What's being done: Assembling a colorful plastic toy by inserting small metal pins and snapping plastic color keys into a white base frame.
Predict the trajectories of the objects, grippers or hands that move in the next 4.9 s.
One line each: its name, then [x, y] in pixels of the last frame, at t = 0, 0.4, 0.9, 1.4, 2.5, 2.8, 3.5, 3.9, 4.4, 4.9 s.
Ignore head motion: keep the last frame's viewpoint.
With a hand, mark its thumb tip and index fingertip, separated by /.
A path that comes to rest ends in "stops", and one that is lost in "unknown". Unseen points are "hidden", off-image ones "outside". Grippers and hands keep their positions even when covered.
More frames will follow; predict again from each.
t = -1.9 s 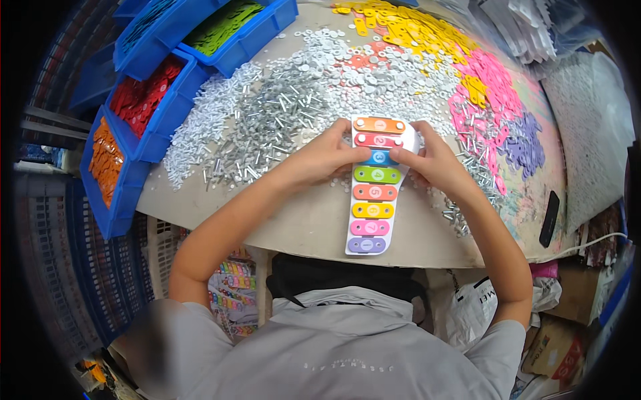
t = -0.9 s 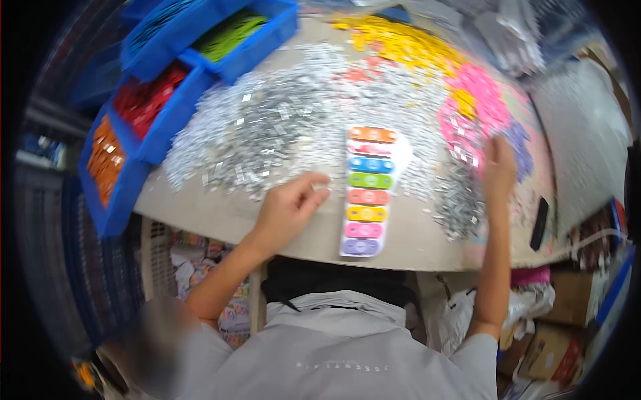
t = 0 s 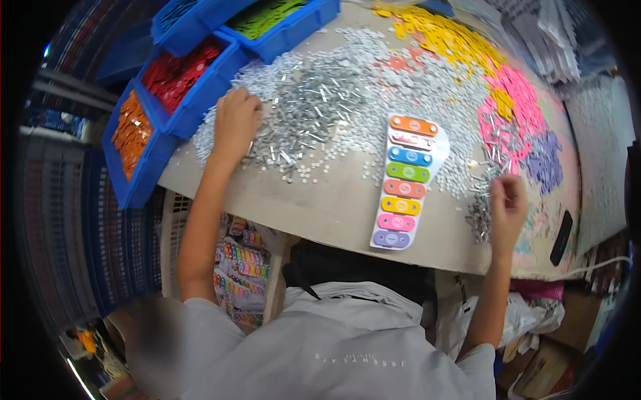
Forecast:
left hand: [261, 113]/[260, 109] [232, 94]/[229, 92] [305, 124]/[307, 118] [393, 169]/[391, 165] [401, 170]/[392, 157] [307, 107]/[303, 104] [299, 146]/[303, 141] [360, 187]/[359, 181] [378, 189]/[382, 185] [394, 183]/[397, 182]
right hand: [494, 183]/[494, 183] [434, 179]/[430, 178] [425, 173]/[435, 185] [423, 172]/[429, 188] [427, 171]/[425, 178] [455, 175]/[454, 178] [537, 183]/[538, 181] [527, 168]/[530, 165] [478, 193]/[477, 193] [431, 193]/[428, 193]

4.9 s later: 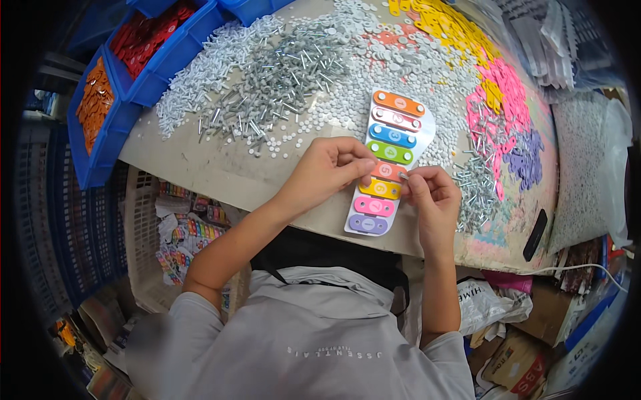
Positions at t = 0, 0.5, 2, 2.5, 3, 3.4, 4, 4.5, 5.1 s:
left hand: [372, 163]/[374, 162] [387, 167]/[372, 142] [208, 84]/[205, 81] [320, 173]/[321, 161] [361, 188]/[365, 180] [374, 186]/[363, 151] [381, 188]/[374, 157] [251, 78]/[251, 77] [234, 64]/[230, 63]
right hand: [411, 176]/[407, 176] [399, 168]/[401, 186] [509, 160]/[513, 155] [488, 167]/[488, 171] [398, 195]/[401, 201] [393, 191]/[400, 198] [393, 190]/[402, 193] [415, 183]/[419, 184] [435, 191]/[438, 188]

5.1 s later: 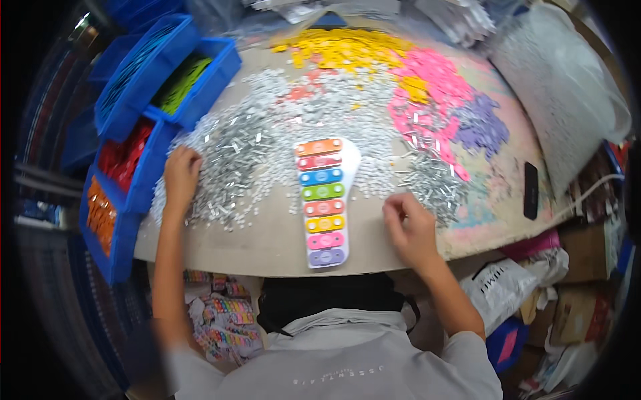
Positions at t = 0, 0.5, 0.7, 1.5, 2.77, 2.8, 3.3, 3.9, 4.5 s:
left hand: [199, 160]/[195, 160] [184, 164]/[183, 164] [212, 191]/[217, 189] [304, 234]/[310, 231] [332, 239]/[329, 216] [332, 239]/[331, 216] [309, 230]/[308, 211] [182, 198]/[181, 194] [232, 229]/[230, 224]
right hand: [390, 205]/[392, 202] [469, 127]/[472, 125] [468, 129]/[473, 127] [442, 146]/[438, 136] [345, 242]/[351, 242] [345, 241]/[351, 242] [357, 228]/[361, 234] [431, 173]/[433, 170] [470, 122]/[472, 120]

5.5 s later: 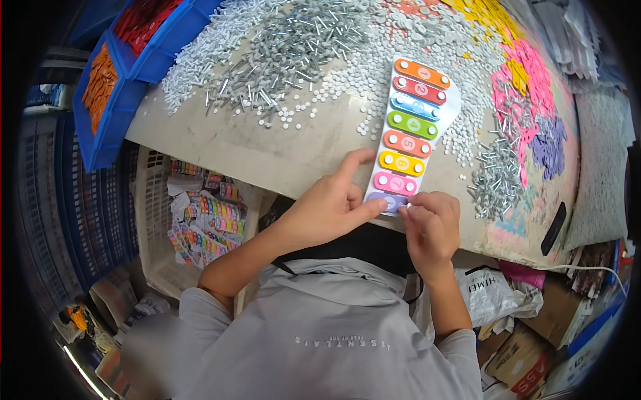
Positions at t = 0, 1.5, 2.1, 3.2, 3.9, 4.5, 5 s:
colorful toy xylophone: [410, 135] [197, 202] [223, 193] hidden hidden hidden hidden
left hand: [379, 205]/[367, 160] [219, 203]/[208, 202] [205, 186]/[198, 189] [221, 202]/[212, 200] [205, 164]/[212, 155] [326, 178]/[318, 181] [327, 175]/[323, 175]
right hand: [399, 210]/[410, 209] [345, 212]/[349, 200] [371, 183]/[374, 179] [360, 186]/[363, 187] [400, 182]/[404, 178] [567, 40]/[584, 42] [575, 68]/[594, 66]

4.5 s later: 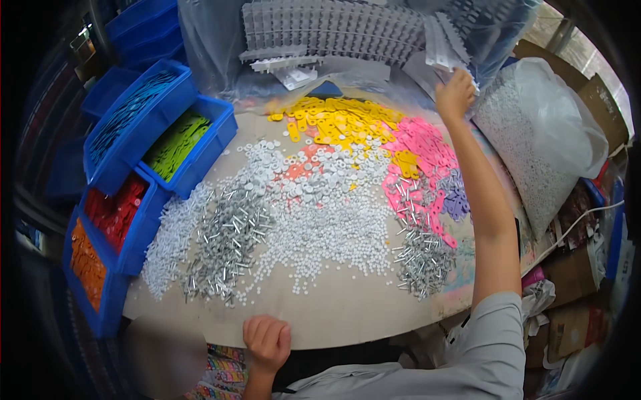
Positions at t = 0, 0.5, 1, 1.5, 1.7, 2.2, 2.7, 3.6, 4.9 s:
white plastic base frame: [441, 48] [452, 57] [403, 70] [398, 78] [377, 96] [307, 290] [339, 284] [330, 291] [330, 291]
stack of white base frames: [453, 42] [459, 39] [417, 48] [421, 85] [397, 86] stops
left hand: [289, 326]/[284, 329] [289, 323]/[286, 324] [292, 320]/[288, 322] [291, 310]/[288, 312] [290, 312]/[287, 314] [287, 303]/[285, 271] [331, 296]/[310, 271] [247, 258]/[254, 249] [328, 232]/[323, 228]
right hand: [442, 82]/[456, 69] [463, 95]/[477, 75] [408, 97]/[426, 80] [391, 110]/[397, 102] [394, 107]/[393, 105] [337, 338]/[332, 331] [411, 246]/[410, 240] [418, 236]/[419, 233] [358, 244]/[356, 240]

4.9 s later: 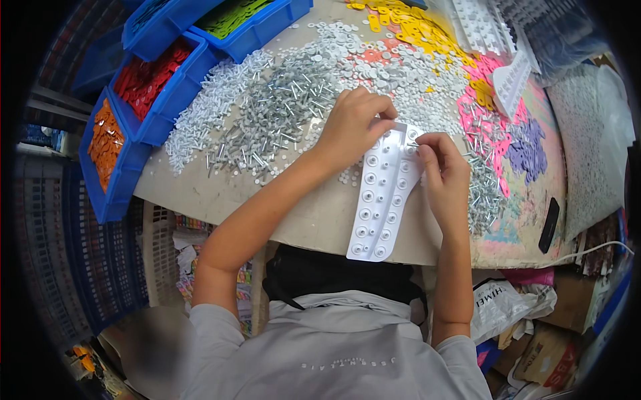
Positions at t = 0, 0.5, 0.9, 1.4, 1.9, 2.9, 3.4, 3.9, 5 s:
small metal pin: [412, 145] [395, 144] [386, 140] [390, 146] stops
small metal pin: hidden hidden hidden hidden hidden [392, 167] [392, 169] [387, 180] [387, 180]
small metal pin: hidden hidden hidden hidden hidden hidden hidden [421, 186] [386, 196]
left hand: [392, 126]/[388, 120] [396, 132]/[393, 126] [389, 125]/[391, 120] [294, 104]/[296, 99] [307, 128]/[312, 119] [388, 172]/[385, 164] [391, 176]/[387, 166] [304, 137]/[305, 136] [339, 181]/[336, 170]
right hand: [422, 147]/[420, 143] [410, 151]/[406, 139] [405, 157]/[395, 143] [424, 153]/[413, 135] [402, 165]/[403, 152] [478, 153]/[478, 145] [470, 150]/[473, 146] [426, 193]/[427, 185] [390, 201]/[396, 196]

